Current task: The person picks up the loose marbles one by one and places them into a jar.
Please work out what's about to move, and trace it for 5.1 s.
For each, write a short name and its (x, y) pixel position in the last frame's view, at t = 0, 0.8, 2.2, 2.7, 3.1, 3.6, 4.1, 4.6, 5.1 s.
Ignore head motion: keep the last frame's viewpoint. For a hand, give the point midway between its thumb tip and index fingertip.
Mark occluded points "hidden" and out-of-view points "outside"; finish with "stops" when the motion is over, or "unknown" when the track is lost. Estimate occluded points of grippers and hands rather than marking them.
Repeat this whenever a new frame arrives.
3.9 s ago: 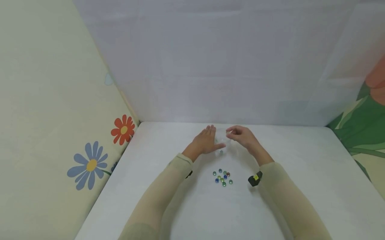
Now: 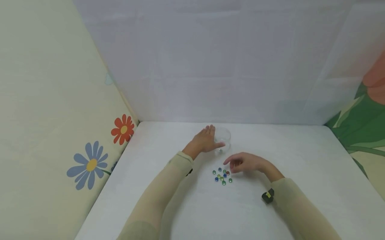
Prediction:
red-orange glass marble: (228, 173) (228, 173) (228, 173) (227, 171) (227, 170) (228, 167) (228, 162) (229, 157) (227, 150)
right hand: (221, 168) (221, 172) (220, 172) (221, 172) (221, 171) (221, 167) (221, 163) (221, 158) (220, 150)

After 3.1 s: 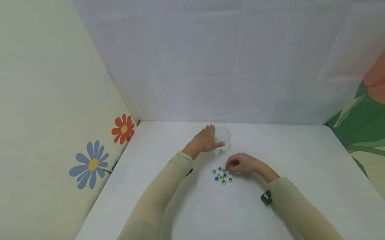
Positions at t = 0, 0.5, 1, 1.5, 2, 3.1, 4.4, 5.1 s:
red-orange glass marble: (227, 169) (228, 166) (229, 162) (229, 157) (228, 150) (227, 135) hidden hidden
right hand: (221, 170) (221, 166) (221, 162) (221, 157) (220, 149) (220, 134) (217, 133) (220, 142)

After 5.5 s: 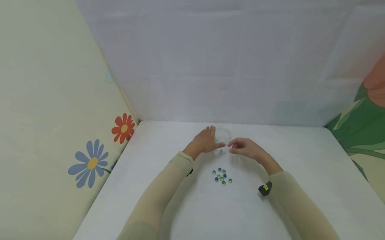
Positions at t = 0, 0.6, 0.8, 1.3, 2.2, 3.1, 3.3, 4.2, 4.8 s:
right hand: (222, 148) (226, 154) (226, 157) (228, 162) (228, 173) (225, 180) stops

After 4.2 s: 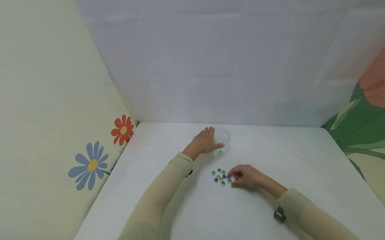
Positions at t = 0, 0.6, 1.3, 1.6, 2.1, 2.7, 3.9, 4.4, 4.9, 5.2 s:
green glass marble: (229, 181) (231, 180) (233, 168) (233, 166) (233, 158) (233, 149) (228, 138) hidden hidden hidden
right hand: (223, 182) (224, 180) (227, 168) (227, 166) (227, 160) (226, 150) (221, 138) (219, 134) (220, 135) (222, 137)

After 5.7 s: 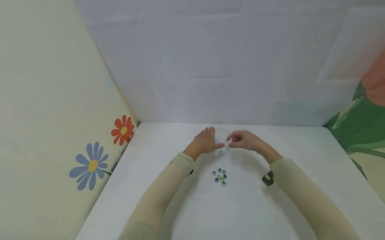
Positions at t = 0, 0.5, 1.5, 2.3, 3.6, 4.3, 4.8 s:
green glass marble: (224, 172) (224, 172) (224, 172) (224, 172) (223, 170) (225, 167) (228, 163)
right hand: (221, 143) (220, 148) (217, 160) (216, 168) (218, 170) (220, 168) (222, 164)

